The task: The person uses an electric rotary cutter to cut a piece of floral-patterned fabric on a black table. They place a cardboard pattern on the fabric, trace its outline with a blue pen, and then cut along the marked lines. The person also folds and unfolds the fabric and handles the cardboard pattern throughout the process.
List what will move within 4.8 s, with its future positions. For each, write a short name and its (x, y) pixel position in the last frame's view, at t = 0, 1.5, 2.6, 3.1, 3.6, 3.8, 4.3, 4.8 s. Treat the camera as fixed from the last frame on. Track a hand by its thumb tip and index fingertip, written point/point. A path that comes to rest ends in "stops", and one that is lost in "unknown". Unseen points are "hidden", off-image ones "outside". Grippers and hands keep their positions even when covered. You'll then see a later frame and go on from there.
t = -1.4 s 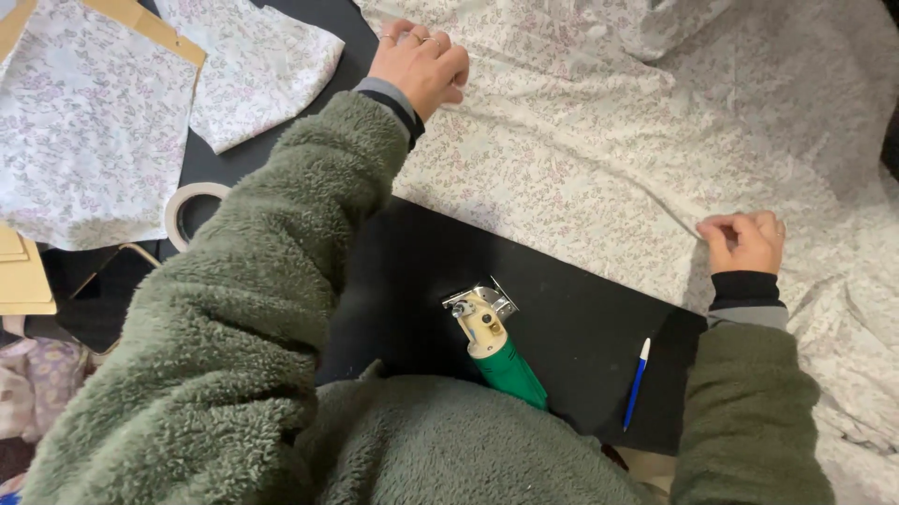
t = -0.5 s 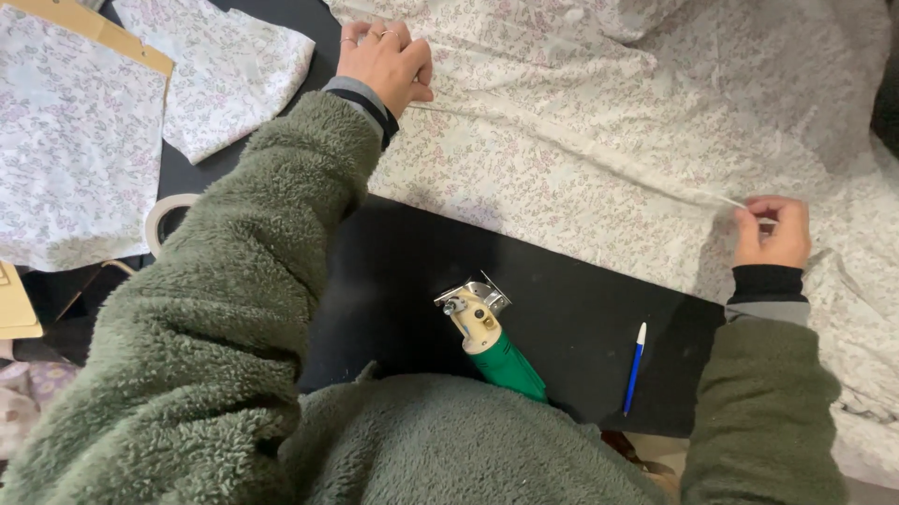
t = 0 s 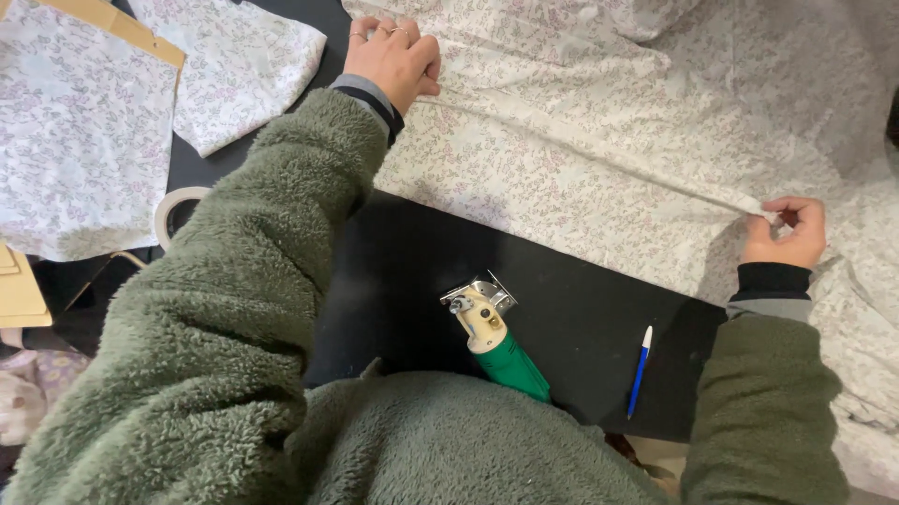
large floral fabric: (611, 140) (603, 145) (570, 267) (582, 204) (568, 203) (556, 200) (563, 195) (511, 84)
left hand: (440, 85)/(428, 67) (427, 102)/(410, 56) (329, 368)/(345, 358) (387, 202)/(374, 182) (452, 209)/(502, 195) (518, 279)/(525, 216) (457, 264)/(443, 210) (389, 267)/(352, 221)
right hand: (757, 215)/(771, 218) (736, 244)/(784, 227) unknown

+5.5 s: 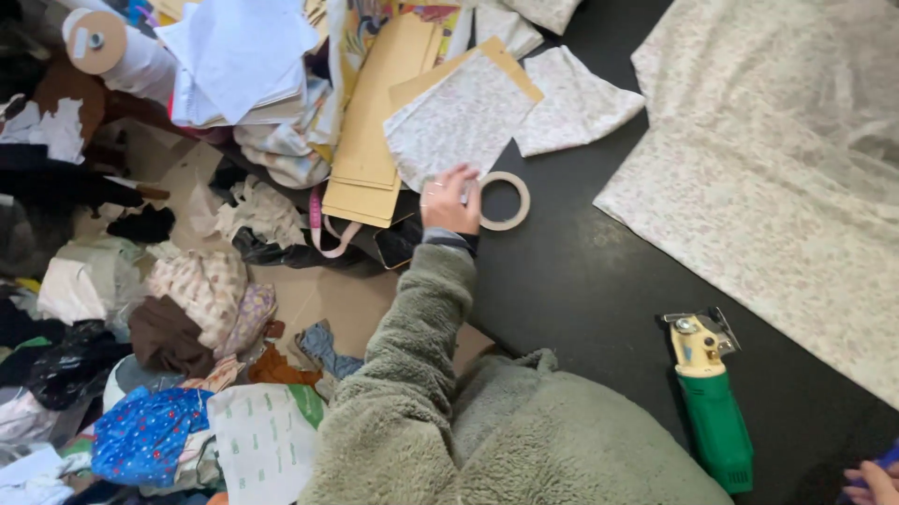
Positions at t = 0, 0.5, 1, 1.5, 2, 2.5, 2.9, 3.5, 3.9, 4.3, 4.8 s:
blue pen with white cap: hidden hidden (870, 441) (864, 433) (868, 420) (872, 427) (875, 429) (869, 426) (869, 436) (845, 353) (885, 389)
cardboard pattern marked 2XL: (379, 98) (379, 98) (382, 96) (376, 77) (366, 90) (339, 91) (334, 94) (335, 96) (334, 97) (606, 96) (738, 336)
stack of long cardboard patterns: (368, 154) (368, 154) (368, 154) (368, 154) (368, 154) (343, 127) (336, 132) (381, 116) stops
left hand: (474, 183)/(474, 174) (393, 186)/(390, 145) (399, 192)/(378, 143) (366, 153)/(370, 139) (399, 196)/(374, 148) (313, 130)/(312, 131) (302, 133)/(303, 132) (307, 131)/(304, 133) (309, 126)/(308, 129) (553, 176)/(551, 176) (634, 283)/(619, 254)

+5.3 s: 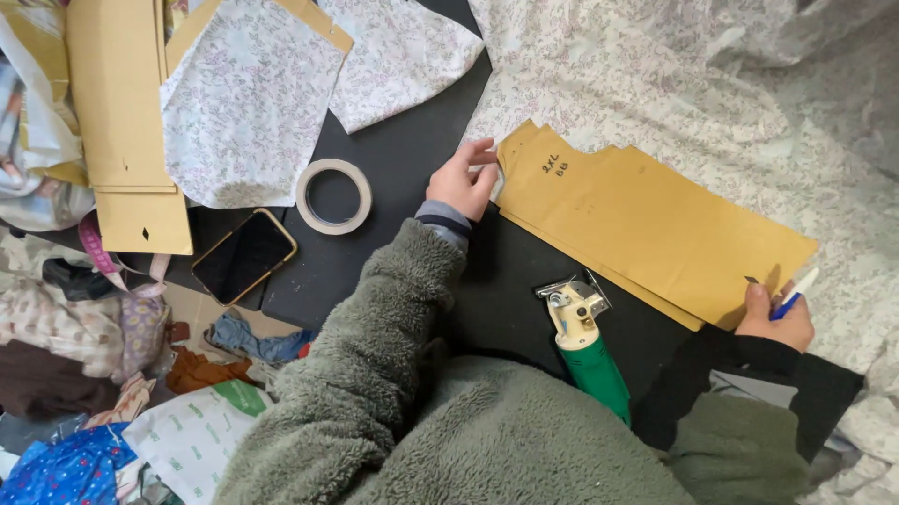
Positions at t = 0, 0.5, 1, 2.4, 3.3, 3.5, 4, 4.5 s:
blue pen with white cap: (791, 297) (749, 296) (755, 295) (779, 268) (783, 276) (782, 281) (816, 277) (775, 286)
cardboard pattern marked 2XL: (653, 227) (630, 225) (629, 223) (629, 203) (646, 203) (660, 204) (645, 197) (645, 197)
left hand: (492, 164)/(490, 141) (512, 145)/(507, 132) (505, 151)/(511, 132) (482, 185)/(464, 176) (572, 230)/(597, 199) (595, 235)/(627, 216) (696, 291)/(755, 226) (700, 294)/(757, 227)
right hand: (758, 293)/(775, 280) (715, 288)/(735, 286) (725, 292)/(749, 279) (741, 254)/(753, 252) (743, 262)/(755, 259) (746, 268)/(760, 264) (815, 271)/(826, 267) (772, 283)/(784, 274)

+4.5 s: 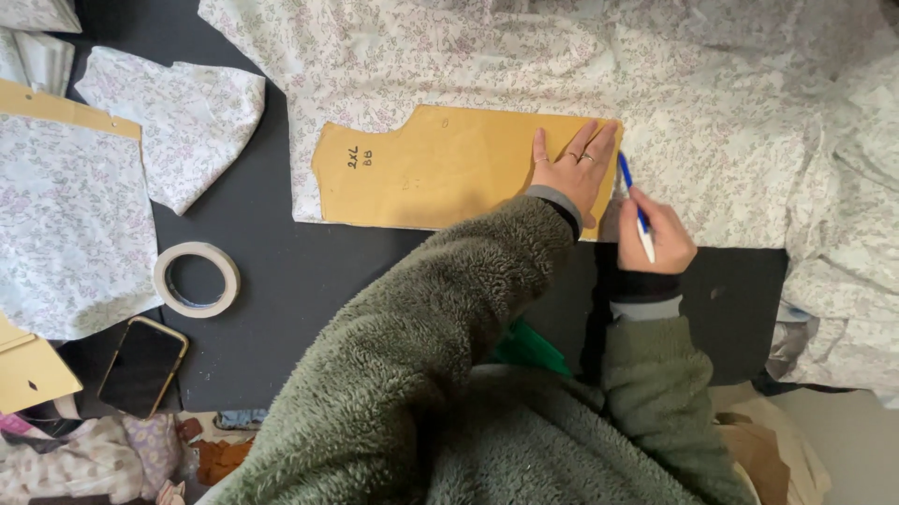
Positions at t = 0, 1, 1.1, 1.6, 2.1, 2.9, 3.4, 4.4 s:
blue pen with white cap: (635, 205) (501, 108) (527, 108) (699, 129) (403, 130) (445, 99) (377, 85) (348, 106)
left hand: (587, 229)/(610, 141) (495, 211)/(474, 143) (495, 211)/(476, 140) (485, 214)/(463, 147) (435, 215)/(359, 161) (452, 213)/(368, 156) (443, 211)/(364, 159) (445, 222)/(387, 177)
right hand: (632, 203)/(639, 190) (477, 111)/(479, 102) (501, 110)/(506, 101) (672, 119)/(681, 120) (382, 140)/(381, 124) (418, 112)/(421, 104) (357, 105)/(360, 96) (340, 135)/(339, 122)

